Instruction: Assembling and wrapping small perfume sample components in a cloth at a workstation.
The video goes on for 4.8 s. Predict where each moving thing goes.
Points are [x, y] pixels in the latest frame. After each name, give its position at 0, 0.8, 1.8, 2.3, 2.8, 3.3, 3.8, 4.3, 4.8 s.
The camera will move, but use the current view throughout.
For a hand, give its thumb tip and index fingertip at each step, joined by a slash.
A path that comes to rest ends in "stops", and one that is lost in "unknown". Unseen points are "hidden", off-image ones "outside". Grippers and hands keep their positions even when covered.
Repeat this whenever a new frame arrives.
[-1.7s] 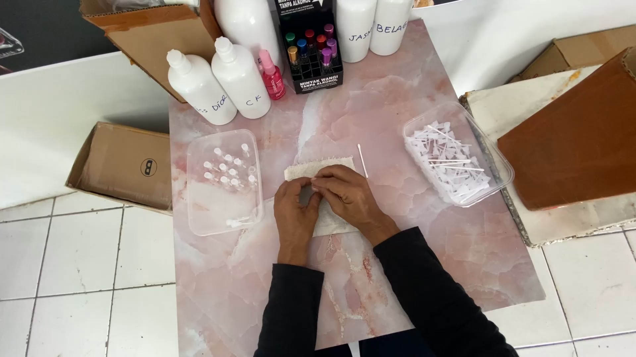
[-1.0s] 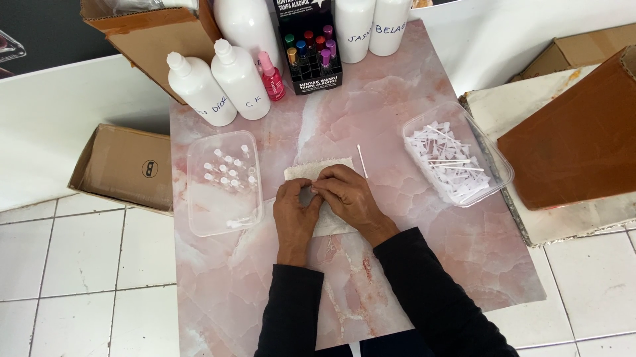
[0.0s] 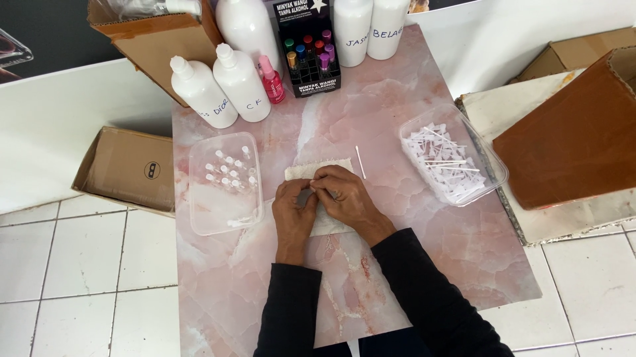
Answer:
small clear vial with white cap: [312, 186] [313, 187] [319, 181] [315, 176] [226, 189] hidden hidden hidden [211, 190]
left hand: [316, 192]/[312, 183] [318, 192]/[314, 182] [322, 190]/[318, 179] [313, 201]/[303, 183] [184, 210]/[176, 203] [204, 209]/[202, 199] [205, 206]/[205, 198] [193, 203]/[183, 197] [315, 199]/[319, 192]
right hand: [313, 184]/[308, 186] [318, 185]/[312, 184] [317, 185]/[315, 172] [312, 179]/[311, 164] [229, 191]/[220, 182] [218, 189]/[213, 187] [218, 188]/[215, 187] [204, 188]/[208, 186] [327, 200]/[323, 202]

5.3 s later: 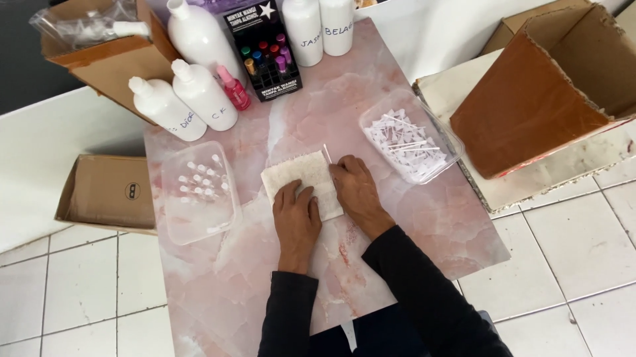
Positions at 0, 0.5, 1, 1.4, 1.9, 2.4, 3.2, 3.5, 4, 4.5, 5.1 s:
small clear uncapped vial: hidden hidden hidden hidden hidden hidden [627, 23] [439, 68] [285, 178] [286, 187] [283, 186]
white cotton swab: [328, 156] [328, 156] [328, 156] [328, 156] [328, 156] [328, 156] [328, 156] [331, 158] [336, 161] [342, 165] [353, 164]
left hand: [313, 198]/[310, 189] [320, 198]/[319, 189] [355, 182]/[355, 172] [496, 78]/[501, 66] [555, 65]/[539, 80] [534, 66]/[527, 78] [580, 35]/outside [486, 58]/[483, 27] [299, 177]/[285, 169] [298, 189]/[288, 180] [293, 189]/[282, 178]
right hand: [336, 171]/[331, 171] [346, 181]/[346, 190] [364, 190]/[360, 185] [583, 67]/[565, 66] [554, 93]/[549, 100] [535, 92]/[537, 104] outside [464, 45]/[468, 42] [319, 166]/[315, 161] [342, 163]/[341, 160] [319, 176]/[323, 167]

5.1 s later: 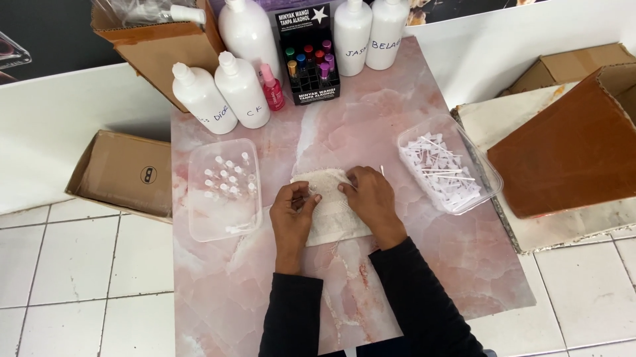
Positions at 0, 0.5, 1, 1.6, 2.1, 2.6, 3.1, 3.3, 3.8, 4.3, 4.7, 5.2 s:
left hand: [318, 196]/[308, 183] [317, 195]/[312, 184] [321, 196]/[311, 184] [324, 197]/[302, 177] [319, 193]/[312, 177] [320, 194]/[308, 179] [316, 191]/[313, 180] [313, 190]/[308, 177] [313, 191]/[308, 181] [324, 200]/[318, 192] [329, 200]/[318, 188] [322, 195]/[312, 181]
right hand: [343, 186]/[348, 178] [344, 176]/[342, 167] [334, 184]/[325, 177] [325, 189]/[322, 184] [325, 188]/[325, 183] [319, 191]/[317, 180] [324, 181]/[322, 176] [315, 196]/[321, 168] [328, 186]/[325, 190] [324, 188]/[320, 185] [325, 186]/[321, 184] [319, 196]/[315, 186]

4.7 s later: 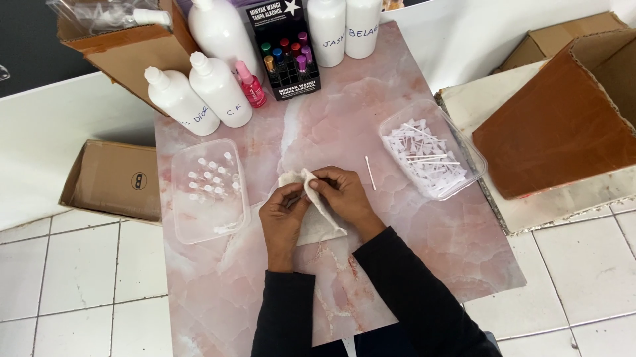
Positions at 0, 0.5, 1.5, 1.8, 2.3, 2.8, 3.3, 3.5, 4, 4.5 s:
small clear uncapped vial: [301, 193] [298, 188] [288, 197] [293, 195] [294, 189] [293, 191] [288, 185] [293, 188] stops
left hand: [313, 195]/[302, 184] [307, 191]/[296, 177] [299, 193]/[295, 185] [294, 192]/[293, 191] [297, 190]/[295, 186] [298, 189]/[297, 184] [289, 185]/[286, 176] [299, 191]/[286, 180] [305, 192]/[289, 177] [294, 186]/[289, 182]
right hand: [308, 181]/[306, 179] [303, 192]/[299, 182] [304, 197]/[293, 189] [299, 198]/[292, 181] [302, 195]/[299, 174] [298, 199]/[294, 181] [313, 190]/[296, 178] [320, 177]/[308, 165] [307, 187]/[305, 176] [305, 192]/[301, 190]

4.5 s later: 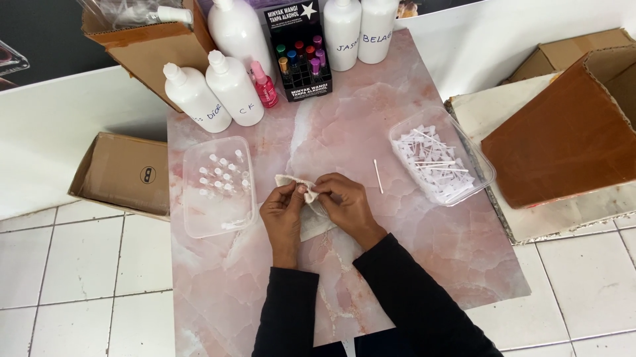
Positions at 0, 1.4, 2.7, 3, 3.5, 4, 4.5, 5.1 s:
left hand: [303, 185]/[298, 181] [306, 191]/[303, 184] [296, 188]/[301, 188] [307, 189]/[300, 180] [308, 188]/[303, 182] [314, 192]/[302, 177] stops
right hand: [314, 192]/[310, 189] [314, 188]/[316, 182] [309, 201]/[299, 182] [310, 194]/[305, 176] [314, 185]/[310, 182] [316, 188]/[312, 178] [319, 183]/[315, 179] [319, 179]/[319, 180]

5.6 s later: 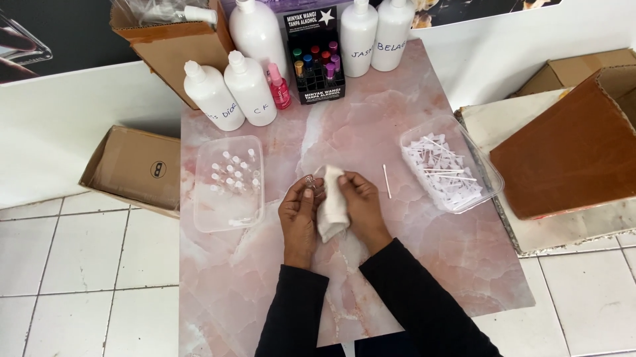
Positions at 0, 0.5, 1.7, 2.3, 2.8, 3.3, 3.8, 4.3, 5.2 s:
small clear uncapped vial: [310, 183] [311, 187] [314, 203] [309, 198] [296, 195] [303, 192] [318, 188] [322, 186] hidden
cream cloth: [332, 203] [325, 204] [335, 202] [336, 199] [341, 210] [347, 186] [335, 204] [338, 198] [324, 209]
left hand: [310, 189]/[312, 177] [323, 190]/[310, 179] [329, 196]/[324, 185] [328, 192]/[325, 184] [309, 186]/[310, 184] [301, 195]/[302, 172] [320, 191]/[314, 184] [325, 192]/[316, 182] [314, 201]/[309, 190]
right hand: [340, 178]/[333, 176] [320, 188]/[318, 180] [333, 180]/[328, 190] [328, 190]/[339, 190] [339, 202]/[339, 204] [352, 173]/[362, 168] [324, 192]/[325, 187] [346, 183]/[338, 179] [322, 187]/[317, 174]

